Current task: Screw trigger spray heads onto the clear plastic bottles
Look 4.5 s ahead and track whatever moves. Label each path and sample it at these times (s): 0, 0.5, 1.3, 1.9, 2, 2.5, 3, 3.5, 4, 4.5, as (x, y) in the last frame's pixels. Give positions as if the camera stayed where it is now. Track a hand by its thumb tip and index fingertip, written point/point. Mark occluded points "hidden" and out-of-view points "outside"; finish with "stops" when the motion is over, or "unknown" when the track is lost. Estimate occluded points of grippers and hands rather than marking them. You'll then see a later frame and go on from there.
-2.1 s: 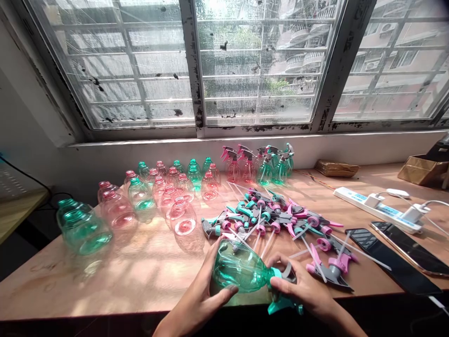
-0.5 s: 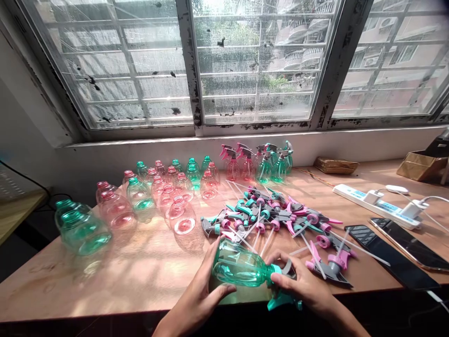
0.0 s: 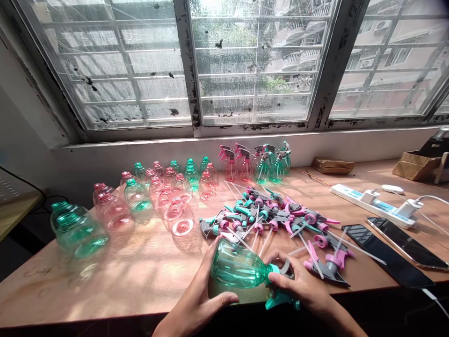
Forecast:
left hand: (234, 291)/(219, 237) (232, 291)/(220, 239) (231, 289)/(221, 237) (231, 291)/(220, 239) (231, 291)/(220, 238) (230, 288)/(221, 238) (229, 287)/(220, 238) (228, 281)/(220, 238) stops

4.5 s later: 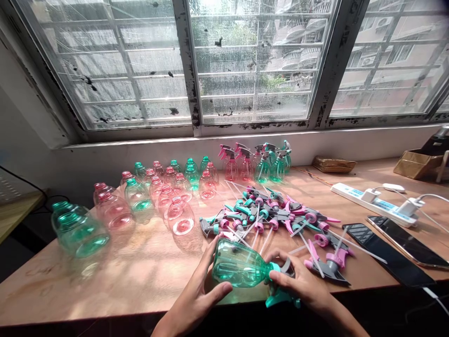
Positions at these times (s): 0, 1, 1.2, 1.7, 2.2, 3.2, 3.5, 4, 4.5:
left hand: (227, 283)/(220, 236) (232, 288)/(219, 237) stops

